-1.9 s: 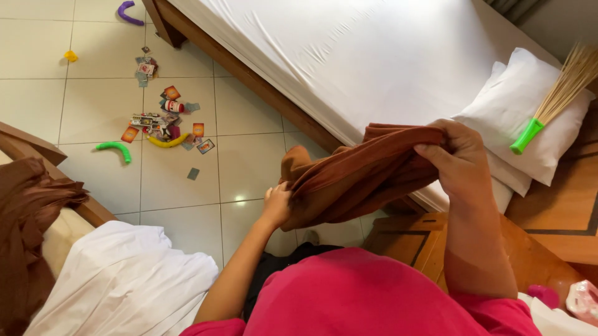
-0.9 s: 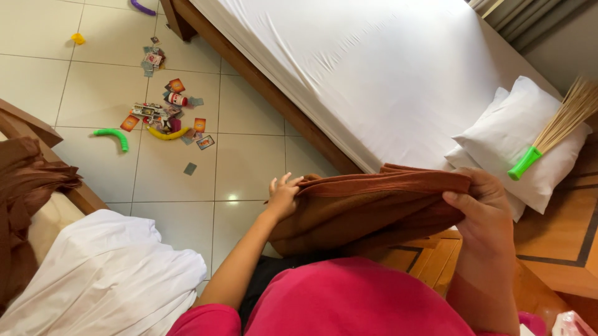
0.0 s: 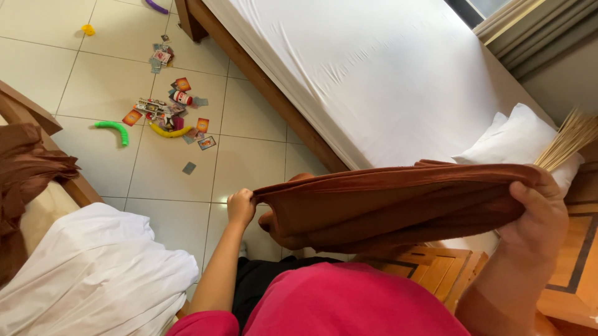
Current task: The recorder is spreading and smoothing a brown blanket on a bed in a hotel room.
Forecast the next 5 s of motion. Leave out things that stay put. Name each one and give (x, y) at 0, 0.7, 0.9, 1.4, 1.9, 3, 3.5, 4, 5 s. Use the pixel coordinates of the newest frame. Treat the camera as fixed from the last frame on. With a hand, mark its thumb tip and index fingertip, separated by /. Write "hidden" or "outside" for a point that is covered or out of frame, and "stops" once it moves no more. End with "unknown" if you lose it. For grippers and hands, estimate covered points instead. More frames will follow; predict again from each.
brown fleece blanket with orange trim: (383, 205) (364, 217) (355, 220) (338, 217) (344, 214) (350, 254) (331, 240) (255, 191) outside
left hand: (256, 197)/(254, 198) (324, 200)/(327, 192) (330, 215)/(329, 205) (306, 215)/(305, 202) (280, 193)/(282, 193) (306, 223)/(283, 208) (271, 239)/(252, 237) (240, 218)/(219, 167) outside
right hand: (518, 186)/(520, 175) (432, 203)/(434, 193) (430, 193)/(432, 182) (401, 184)/(403, 176) (413, 183)/(413, 176) (419, 230)/(418, 230) (403, 193)/(403, 191) (310, 149)/(314, 145) outside

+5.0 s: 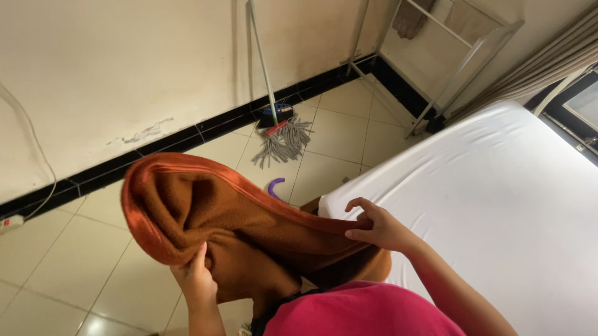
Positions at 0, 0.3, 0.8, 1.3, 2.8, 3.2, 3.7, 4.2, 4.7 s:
brown fleece blanket with orange trim: (252, 233) (218, 145) (280, 35) outside outside outside outside outside outside
left hand: (200, 243)/(193, 235) (189, 168)/(182, 160) unknown
right hand: (347, 233)/(347, 213) (311, 129)/(313, 120) (351, 41)/(354, 40) outside (533, 36)/(549, 49) outside (468, 123)/(485, 137) (518, 85)/(522, 87) (528, 70)/(530, 67)

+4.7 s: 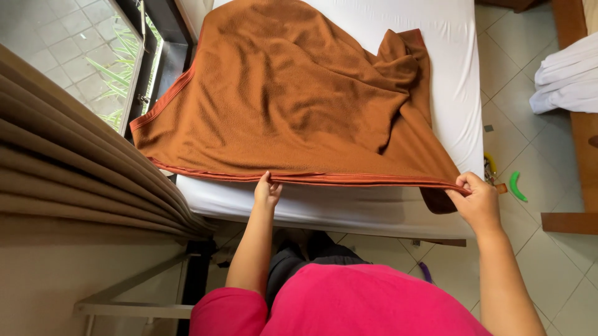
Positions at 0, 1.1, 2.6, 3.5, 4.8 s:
brown fleece blanket with orange trim: (294, 103) (368, 119) (365, 95) (481, 6) (386, 97)
left hand: (266, 171)/(271, 171) (220, 119)/(230, 110) unknown
right hand: (447, 188)/(460, 188) (528, 225)/(533, 219) (498, 214)/(506, 205) outside (518, 221)/(520, 214)

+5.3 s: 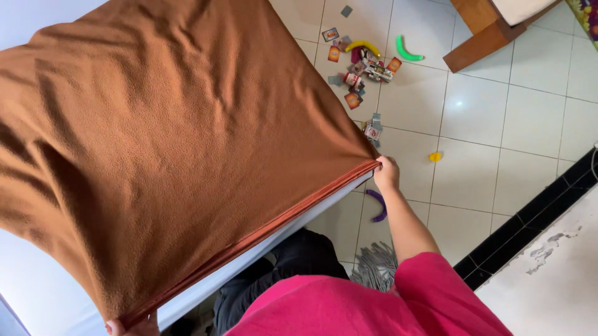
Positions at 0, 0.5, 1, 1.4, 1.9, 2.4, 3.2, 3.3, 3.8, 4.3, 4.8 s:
brown fleece blanket with orange trim: (173, 140) (183, 152) (185, 134) (187, 140) (201, 135) (197, 136) (131, 159) (142, 167) (166, 167) (194, 171) (166, 193)
left hand: (105, 321)/(111, 297) (150, 330)/(140, 322) (170, 286)/(178, 274) (164, 301)/(178, 286) outside/(66, 325) outside outside outside outside outside (170, 326)/(186, 314)
right hand: (379, 164)/(379, 158) (385, 167)/(384, 157) (218, 274)/(202, 254) (166, 324)/(154, 319) (173, 335)/(170, 335) outside/(173, 331) outside/(79, 330) outside/(94, 332) (163, 321)/(153, 317) outside/(166, 326) (298, 230)/(301, 228)

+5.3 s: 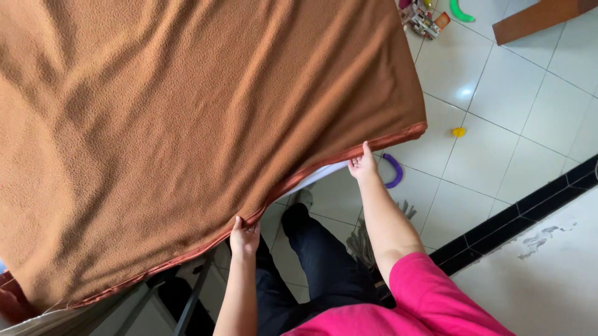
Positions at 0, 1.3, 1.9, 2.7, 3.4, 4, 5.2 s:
brown fleece blanket with orange trim: (187, 121) (217, 89) (217, 89) (217, 89) outside outside (248, 30)
left hand: (235, 218)/(242, 211) (280, 117)/(277, 115) (293, 12)/outside outside (270, 0)/outside outside outside
right hand: (368, 140)/(358, 146) (387, 112)/(399, 109) (344, 21)/(353, 1) outside outside outside outside

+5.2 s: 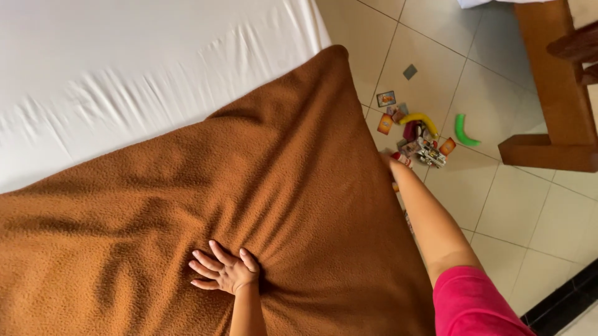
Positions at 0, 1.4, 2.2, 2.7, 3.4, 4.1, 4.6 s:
brown fleece blanket with orange trim: (224, 233) (221, 308) (179, 302) (185, 283) (183, 285) (210, 273) (213, 270)
left hand: (240, 247)/(208, 241) (251, 260)/(215, 252) (67, 191)/(44, 172) (28, 219)/(22, 212) (178, 136)/(176, 134) (197, 104)/(189, 98) (243, 102)/(231, 87)
right hand: (366, 145)/(367, 148) (335, 253)/(352, 234) (244, 277)/(256, 249) (241, 280)/(253, 250) (245, 283)/(258, 254) (245, 287)/(257, 256) (245, 289)/(256, 258)

